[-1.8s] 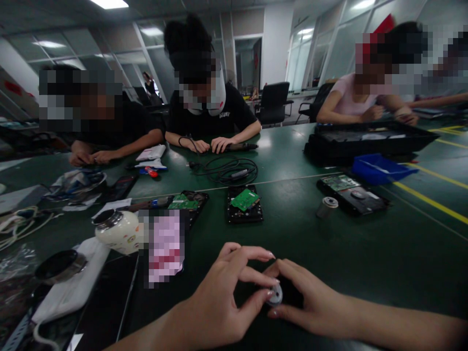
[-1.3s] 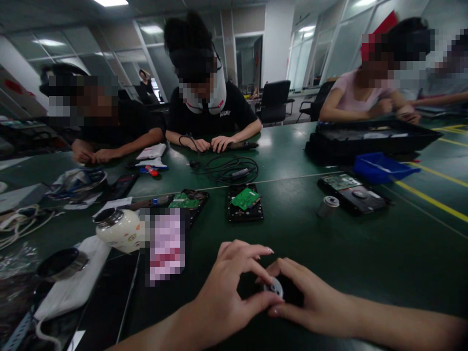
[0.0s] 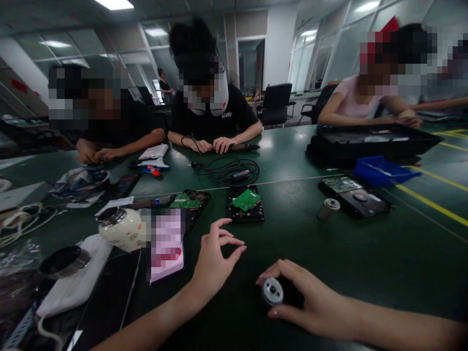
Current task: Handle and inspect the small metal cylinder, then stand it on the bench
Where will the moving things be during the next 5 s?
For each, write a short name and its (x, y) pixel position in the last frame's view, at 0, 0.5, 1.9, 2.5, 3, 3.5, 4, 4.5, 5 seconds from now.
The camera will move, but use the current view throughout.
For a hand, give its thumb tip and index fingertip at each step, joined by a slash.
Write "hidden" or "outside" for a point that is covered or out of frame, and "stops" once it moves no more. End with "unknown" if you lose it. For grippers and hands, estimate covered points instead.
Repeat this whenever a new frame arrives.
small metal cylinder: (272, 292) (272, 292) hidden hidden hidden outside outside hidden outside
left hand: (243, 244)/(238, 229) (256, 256)/(256, 252) unknown

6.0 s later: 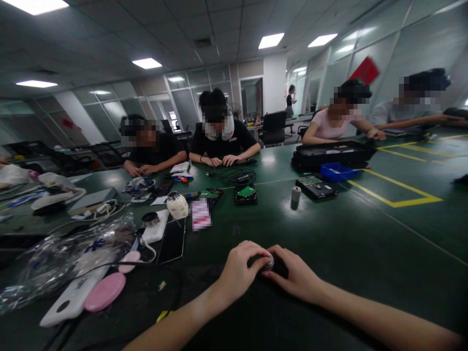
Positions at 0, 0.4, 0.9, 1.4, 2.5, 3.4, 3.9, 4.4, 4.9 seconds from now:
left hand: (269, 259)/(273, 258) (269, 259)/(275, 256) (270, 260)/(276, 247) (273, 264)/(270, 253) (270, 255)/(267, 252) (266, 256)/(264, 252) (252, 250)/(249, 244) (267, 255)/(268, 251) (271, 267)/(264, 238)
right hand: (267, 275)/(265, 262) (267, 274)/(266, 262) (267, 275)/(265, 256) (267, 274)/(266, 261) (266, 275)/(265, 260) (267, 275)/(265, 261) (267, 276)/(265, 260) (267, 277)/(265, 260) (272, 276)/(264, 250)

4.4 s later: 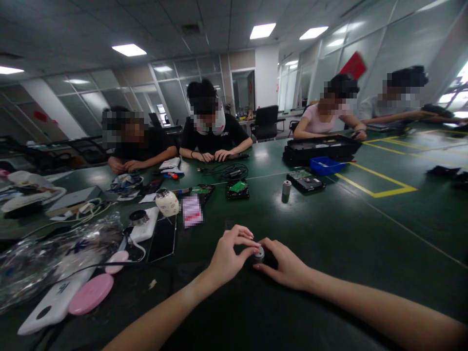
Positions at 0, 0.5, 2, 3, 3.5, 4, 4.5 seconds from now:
small metal cylinder: (259, 254) (258, 254) (270, 283) (268, 284) (263, 279) stops
left hand: (258, 247)/(258, 244) (261, 259)/(255, 231) (283, 302)/(274, 277) (284, 301)/(275, 276) (276, 297)/(269, 274) (274, 296)/(268, 274) (274, 297)/(268, 270)
right hand: (258, 269)/(256, 253) (262, 268)/(254, 243) (277, 260)/(272, 260) (271, 278)/(276, 281) (283, 260)/(282, 258) (267, 279)/(265, 277) (264, 271)/(262, 272)

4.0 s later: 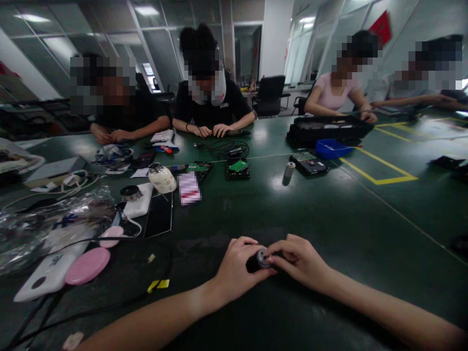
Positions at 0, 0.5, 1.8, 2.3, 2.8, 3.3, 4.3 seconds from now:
small metal cylinder: (261, 258) (261, 257) (264, 255) (264, 256) (263, 249) (266, 252) (265, 257)
left hand: (274, 274)/(269, 254) (274, 275)/(269, 251) (273, 267)/(271, 244) (271, 268)/(269, 243) (266, 263)/(264, 239) (269, 252)/(268, 245) (242, 236)/(245, 232)

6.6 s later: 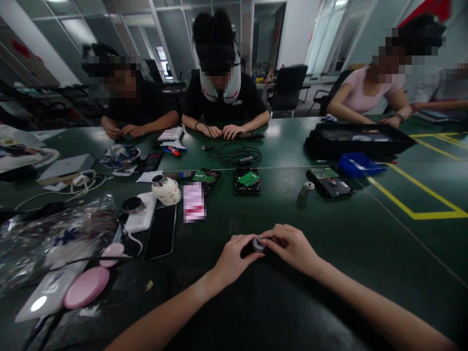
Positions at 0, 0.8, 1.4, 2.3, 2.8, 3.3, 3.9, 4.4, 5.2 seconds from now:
right hand: (265, 239)/(261, 235) (264, 242)/(260, 242) (260, 244)/(259, 240) (282, 233)/(279, 230) (259, 241)/(258, 240) (257, 246)/(259, 239) (279, 230)/(276, 227) (268, 237)/(267, 236) (258, 243)/(259, 242)

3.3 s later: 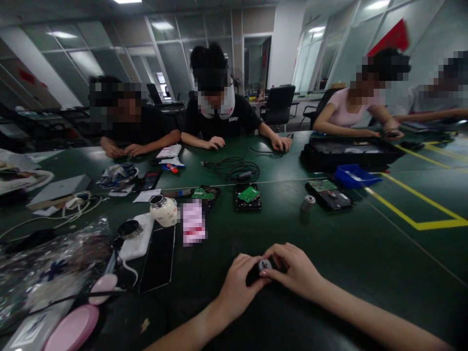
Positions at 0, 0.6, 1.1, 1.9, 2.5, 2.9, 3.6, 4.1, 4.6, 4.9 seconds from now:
right hand: (264, 271)/(264, 262) (284, 251)/(281, 248) (274, 260)/(273, 258) (264, 267)/(265, 265) (273, 271)/(263, 264) (279, 255)/(275, 255) (283, 255)/(277, 254) (265, 267)/(271, 266) (274, 256)/(269, 254) (293, 254)/(290, 251)

